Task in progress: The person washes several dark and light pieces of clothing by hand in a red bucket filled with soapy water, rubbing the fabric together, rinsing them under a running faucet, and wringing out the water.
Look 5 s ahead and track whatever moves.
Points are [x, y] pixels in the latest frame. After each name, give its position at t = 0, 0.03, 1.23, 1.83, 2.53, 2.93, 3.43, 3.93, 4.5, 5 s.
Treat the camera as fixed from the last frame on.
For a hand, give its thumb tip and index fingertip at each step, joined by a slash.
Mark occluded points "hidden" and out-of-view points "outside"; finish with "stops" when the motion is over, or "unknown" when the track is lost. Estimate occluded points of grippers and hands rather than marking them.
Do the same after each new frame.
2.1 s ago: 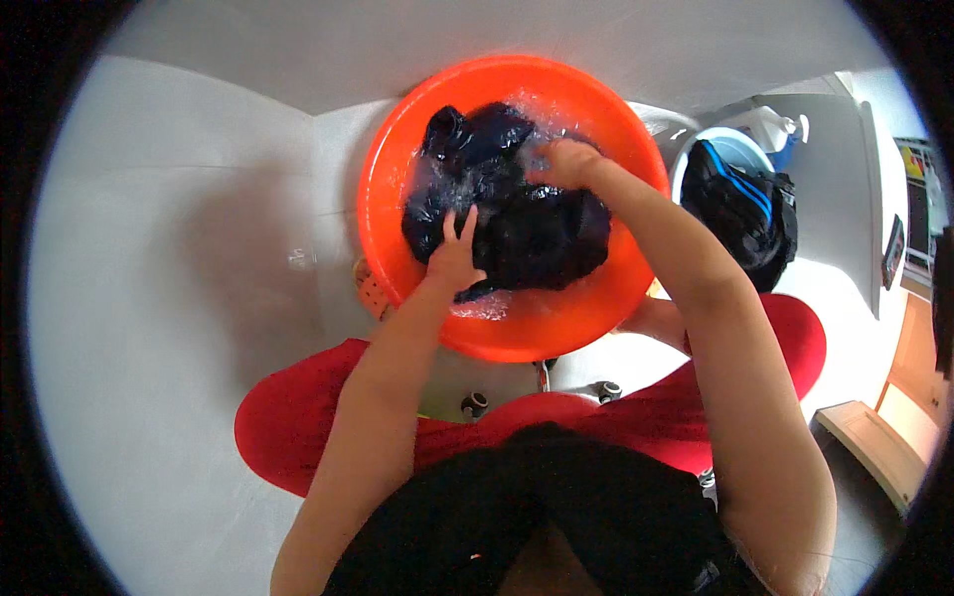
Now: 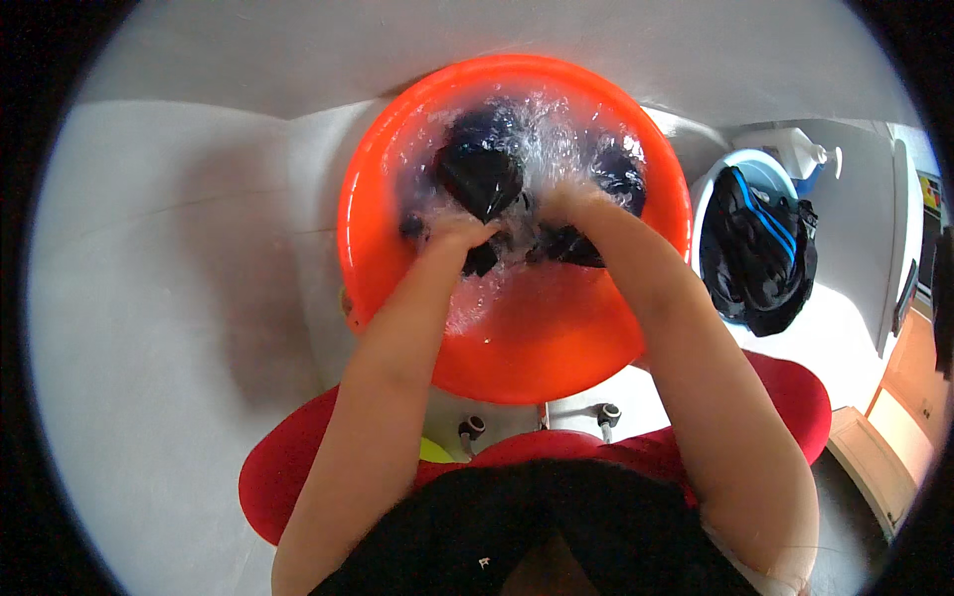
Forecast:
dark navy garment: [507, 182] [503, 183] [544, 372] [528, 396] [523, 353] [496, 325] [497, 336] [535, 362] [524, 406] [590, 401]
left hand: [508, 227]/[461, 196] [508, 228]/[463, 195] [415, 326]/[465, 306] [485, 318]/[625, 326] [470, 294]/[511, 279] [479, 317]/[514, 264] [489, 335]/[528, 302] [506, 340]/[554, 320] [440, 385]/[503, 397] [570, 466]/[619, 459]
right hand: [542, 221]/[537, 189] [539, 222]/[539, 193] [526, 341]/[516, 182] [542, 470]/[496, 460] [604, 395]/[624, 330] [561, 383]/[577, 319] [527, 426]/[527, 407] [523, 462]/[522, 455] [587, 377]/[497, 362] [567, 277]/[550, 223]

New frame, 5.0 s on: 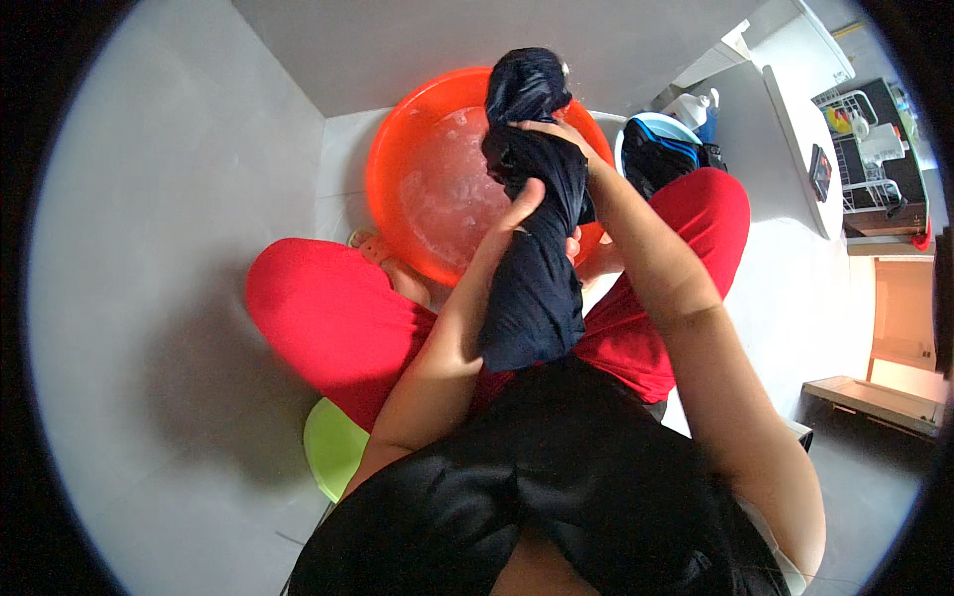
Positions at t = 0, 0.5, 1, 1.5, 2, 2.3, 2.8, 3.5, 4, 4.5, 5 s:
dark navy garment: [540, 209] [502, 226] [488, 243] [483, 199] [507, 231] [505, 244] [495, 241] [503, 250] [502, 272] [479, 198] [574, 103]
left hand: [523, 185]/[568, 221] [497, 199]/[503, 190] [506, 196]/[499, 178] [487, 166]/[492, 142] [508, 197]/[520, 196] [511, 210]/[515, 214] [541, 205]/[541, 212] [543, 208]/[531, 220] [533, 237]/[537, 241] [489, 156]/[515, 148] [570, 184]/[566, 186]
right hand: [510, 148]/[496, 123] [499, 178]/[529, 143] [489, 180]/[526, 160] [562, 156]/[539, 149] [505, 171]/[492, 130] [521, 183]/[529, 153] [518, 174]/[520, 148] [508, 150]/[496, 137] [491, 205]/[496, 192] [535, 239]/[509, 150] [649, 133]/[661, 82]

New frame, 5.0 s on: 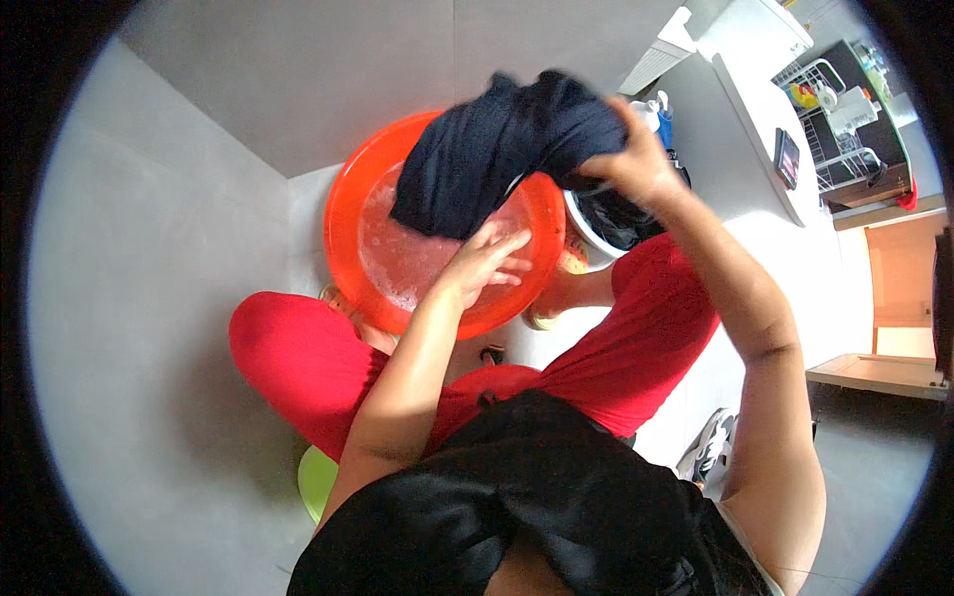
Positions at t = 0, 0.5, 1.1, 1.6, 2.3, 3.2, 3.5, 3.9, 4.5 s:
dark navy garment: [507, 146] [632, 189] stops
red plastic basin: [444, 226] [444, 226] [446, 226] [443, 244] [416, 241] [397, 218] [382, 208] [392, 171] [419, 227]
left hand: [513, 229]/[516, 228] [443, 278]/[428, 276] [430, 320]/[435, 319] [419, 316]/[419, 316] [327, 248]/[339, 252] [282, 168]/[283, 174] [318, 89]/[315, 98] [334, 2]/[333, 18] [351, 293]/[348, 283]
right hand: [585, 166]/[597, 106] [663, 212]/[676, 183] [642, 171]/[642, 136] [529, 261]/[553, 227] [522, 171]/[532, 186] [489, 180]/[503, 169] [501, 204]/[502, 205] [514, 166]/[496, 184] [518, 256]/[509, 228]

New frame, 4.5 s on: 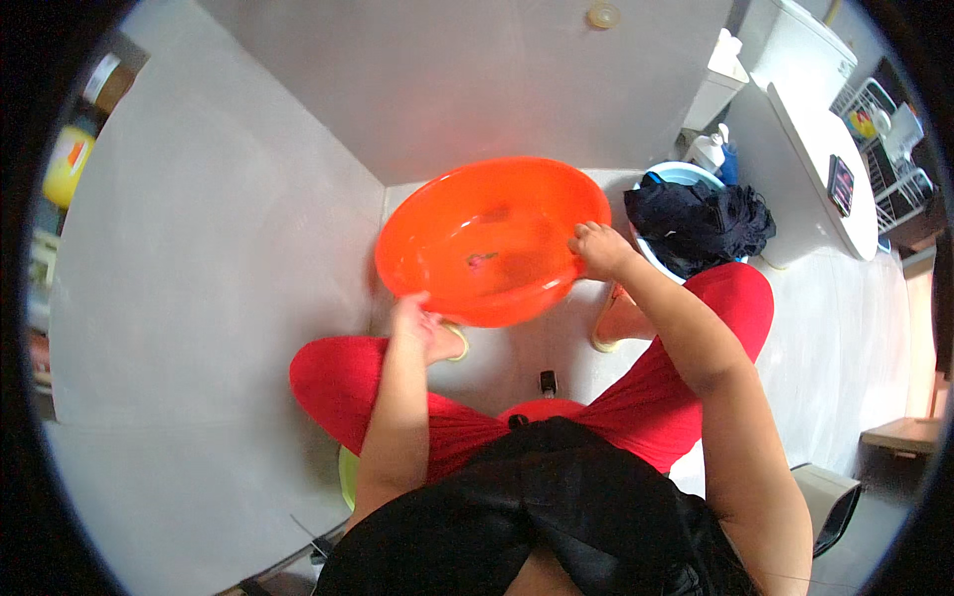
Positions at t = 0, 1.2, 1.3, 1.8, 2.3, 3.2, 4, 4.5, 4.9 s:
dark navy garment: [701, 219] [701, 219] [701, 219] [701, 219] [690, 214] [695, 185] [512, 287] [521, 287] [521, 287]
red plastic basin: [493, 241] [500, 250] [506, 244] [510, 245] stops
black garment with blue stripe: [653, 182] [653, 182] [653, 182] [653, 182] [653, 182] [653, 182] [653, 182] [680, 230] [685, 222]
left hand: [424, 289]/[422, 281] [497, 298]/[466, 289] [498, 297]/[468, 287] [508, 297]/[480, 285] [533, 274]/[507, 247] [481, 162]/[464, 138] [470, 164]/[452, 144] [518, 194]/[510, 162] [515, 186]/[510, 155]

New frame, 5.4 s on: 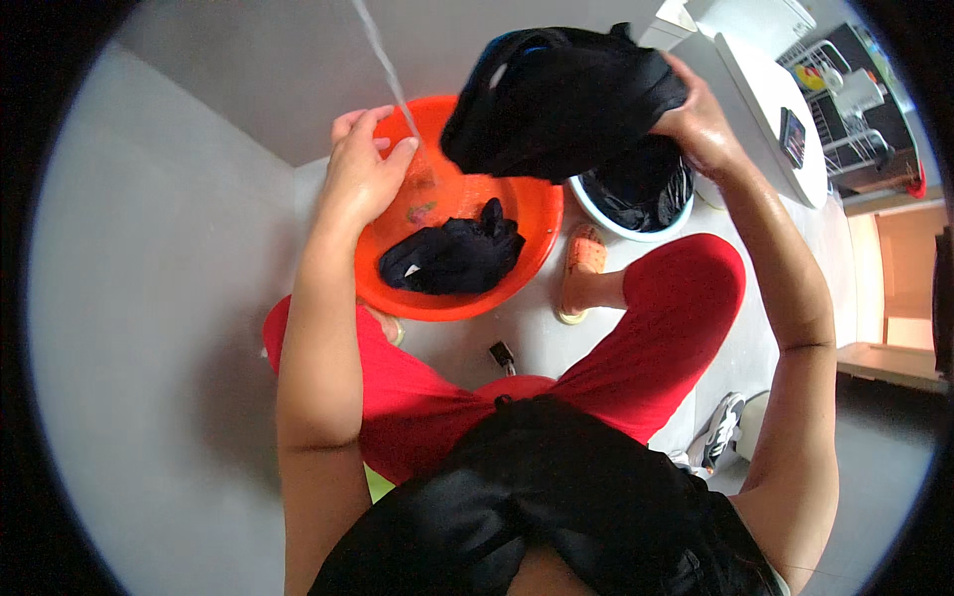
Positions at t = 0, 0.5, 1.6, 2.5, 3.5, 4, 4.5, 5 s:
black garment with blue stripe: [555, 101] [426, 257] [428, 263] [428, 263] hidden hidden hidden hidden
black shorts with lettered band: [641, 186] [641, 186] [632, 174] [453, 127] [437, 258] [430, 250] [414, 253] [407, 265]
light grey garment: hidden [635, 180] [635, 180] [635, 180] [635, 180] [635, 180] [615, 170] [651, 164]
left hand: [409, 139]/[388, 110] [395, 148]/[374, 120] [475, 156]/[467, 127] [345, 148]/[328, 117] [435, 221]/[399, 197] [471, 247]/[440, 213] [501, 251]/[488, 211] [456, 273]/[421, 233]
right hand: [636, 127]/[630, 64] [482, 288]/[452, 267] [645, 215]/[634, 194] [553, 125]/[553, 94] [485, 241]/[468, 204] [636, 224]/[631, 167] [624, 195]/[629, 163] [674, 170]/[688, 151]

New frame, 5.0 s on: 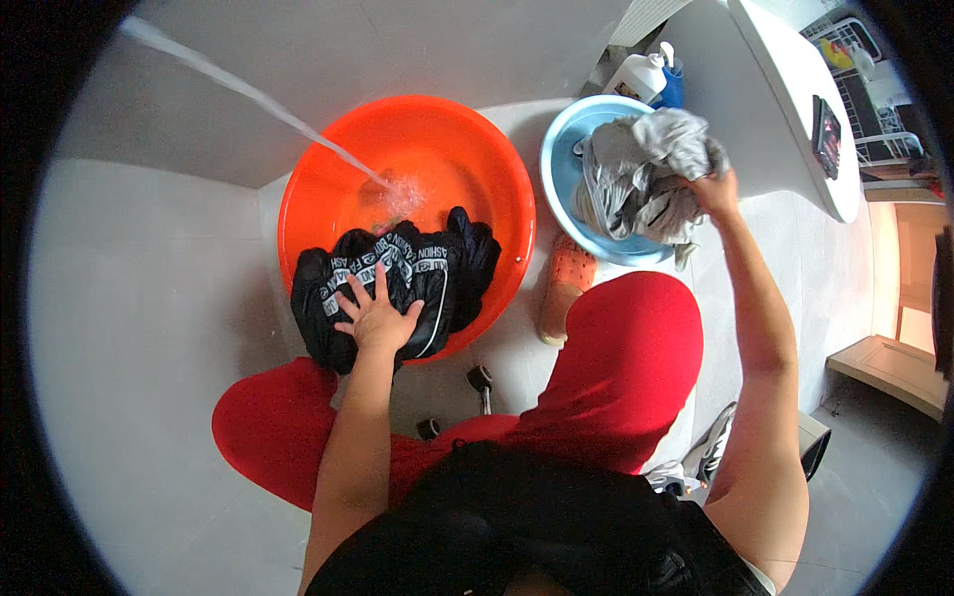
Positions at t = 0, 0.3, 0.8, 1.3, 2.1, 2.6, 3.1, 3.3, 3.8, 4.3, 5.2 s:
black shorts with lettered band: [373, 294] [379, 285] [376, 286] [355, 301] stops
light grey garment: [644, 174] [754, 117] [462, 263] [438, 305] [475, 276] [475, 275] [436, 444] stops
white garment: hidden [615, 188] [615, 188] [615, 188] [622, 183] [621, 179] [413, 185] [330, 315] [274, 285] [367, 312] [435, 287]
left hand: [419, 307]/[378, 265] [421, 302]/[381, 261] [331, 268]/[321, 252] [458, 306]/[427, 262] [463, 317]/[434, 276] [469, 310]/[437, 265] [278, 219]/[350, 188] [271, 233]/[314, 231] [217, 262]/[249, 241] [198, 292]/[199, 277] [419, 319]/[413, 296]
right hand: [678, 170]/[697, 144] [819, 122]/[836, 96] [715, 100]/[733, 28] [505, 291]/[483, 244] [604, 226]/[629, 187] [643, 179]/[645, 173] [507, 117]/[502, 104] [335, 330]/[340, 251] [284, 308]/[294, 250] [586, 111]/[530, 98] [475, 329]/[476, 306]

